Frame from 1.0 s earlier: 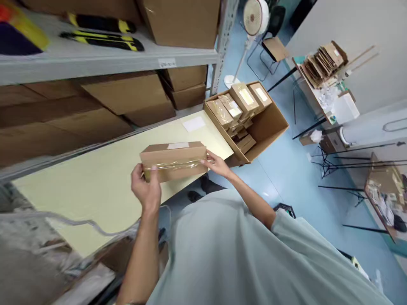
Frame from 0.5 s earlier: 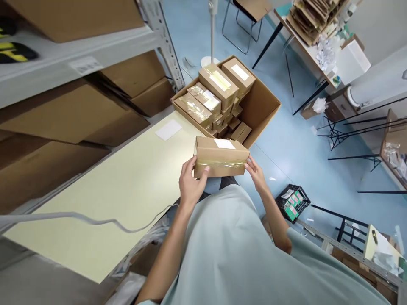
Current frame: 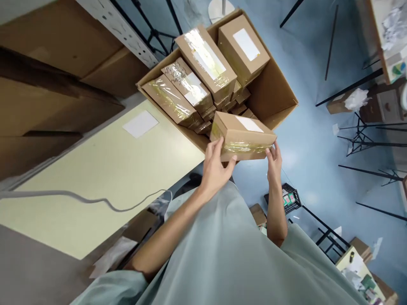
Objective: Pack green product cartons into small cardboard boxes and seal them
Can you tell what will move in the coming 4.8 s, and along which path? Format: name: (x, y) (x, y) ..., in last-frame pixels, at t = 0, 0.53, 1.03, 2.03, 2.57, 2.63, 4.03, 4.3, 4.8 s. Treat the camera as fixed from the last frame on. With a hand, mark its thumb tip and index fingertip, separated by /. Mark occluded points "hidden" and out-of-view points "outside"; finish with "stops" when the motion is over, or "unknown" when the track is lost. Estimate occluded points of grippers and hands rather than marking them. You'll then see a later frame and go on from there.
small taped cardboard box with white label: (243, 138) (233, 134) (214, 127) hidden hidden hidden hidden hidden hidden
left hand: (234, 156)/(225, 136) (229, 149)/(227, 144) unknown
right hand: (266, 148)/(272, 138) (240, 128)/(246, 122) (222, 126)/(227, 125) outside/(26, 248) outside outside outside outside outside

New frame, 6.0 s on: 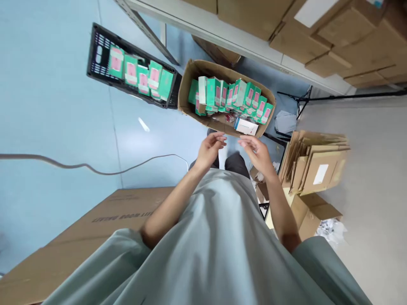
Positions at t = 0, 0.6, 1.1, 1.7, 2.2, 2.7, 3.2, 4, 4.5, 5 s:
green product carton with pink picture: (206, 91) (204, 93) (208, 97) (194, 109) (244, 130) (260, 223) (230, 278) (227, 300) (217, 302) outside
right hand: (242, 142)/(238, 140) (196, 84)/(199, 81) (194, 84)/(197, 79) (193, 91)/(196, 90) (263, 140)/(265, 140) (263, 256)/(260, 242) outside/(224, 304) outside outside outside

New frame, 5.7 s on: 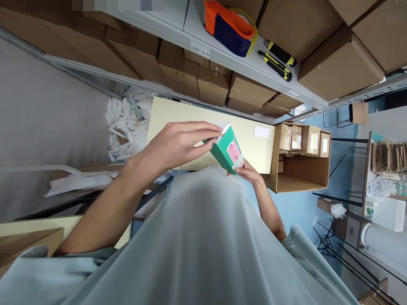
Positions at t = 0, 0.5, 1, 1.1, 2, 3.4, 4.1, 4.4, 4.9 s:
green product carton with pink picture: (227, 150) (219, 153) (202, 146) (203, 146) (206, 154) (221, 140) (217, 140) (223, 144) (221, 149)
left hand: (214, 142)/(223, 138) (209, 150)/(214, 137) (201, 113)/(198, 118) unknown
right hand: (234, 171)/(228, 158) (235, 171)/(221, 170) (211, 162)/(211, 139) (210, 164)/(209, 142) (213, 140)/(212, 125) (219, 131)/(228, 118) (219, 132)/(228, 114) (218, 136)/(225, 118) (218, 142)/(223, 120)

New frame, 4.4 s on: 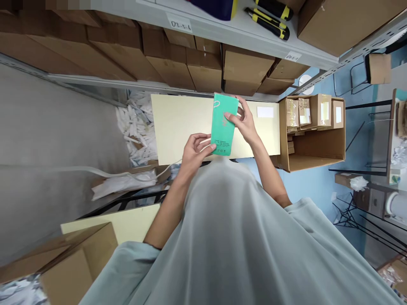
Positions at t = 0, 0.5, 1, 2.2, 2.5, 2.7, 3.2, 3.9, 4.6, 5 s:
left hand: (217, 146)/(208, 138) (224, 153)/(216, 142) (221, 151)/(208, 139) (218, 149)/(211, 139) (220, 153)/(213, 141) (219, 150)/(210, 140) (222, 150)/(209, 139) (221, 151)/(210, 141) (220, 150)/(215, 142) (208, 138)/(208, 142)
right hand: (216, 115)/(220, 96) (217, 121)/(218, 99) (215, 120)/(219, 101) (216, 116)/(221, 98) (217, 118)/(219, 99) (216, 116)/(219, 97) (219, 113)/(225, 96) (222, 118)/(225, 102) (226, 120)/(227, 107) (223, 121)/(230, 107)

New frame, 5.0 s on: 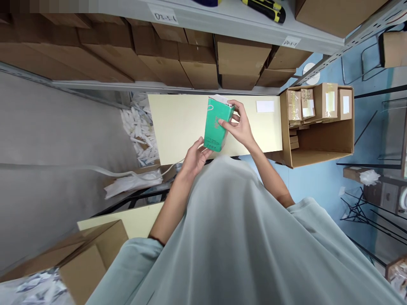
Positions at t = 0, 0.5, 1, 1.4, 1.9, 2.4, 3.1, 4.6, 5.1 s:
green product carton with pink picture: (218, 125) (212, 142) (227, 131) (224, 136) (195, 136) (163, 113) (154, 110) stops
left hand: (203, 137)/(205, 141) (195, 115)/(213, 124) (211, 131)/(216, 136) (219, 140)/(212, 140) (176, 137)/(173, 135) (160, 130)/(158, 132) (119, 163)/(125, 162) outside outside
right hand: (215, 118)/(223, 103) (213, 164)/(211, 160) (226, 141)/(227, 132) unknown

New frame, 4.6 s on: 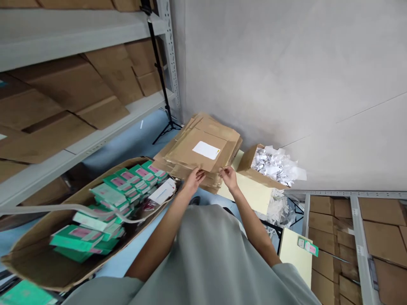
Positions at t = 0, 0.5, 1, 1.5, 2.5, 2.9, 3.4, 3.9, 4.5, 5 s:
foldable cardboard box with label and old tape: (205, 148) (250, 139) (310, 228) (332, 303) outside outside outside outside outside (306, 303)
left hand: (200, 166)/(198, 168) (232, 151)/(232, 150) (303, 214)/(295, 205) (331, 277)/(324, 263) (334, 293)/(328, 287) (333, 302)/(328, 296) outside/(322, 301) (336, 301)/(330, 293) (326, 304)/(321, 292) (314, 296)/(310, 283)

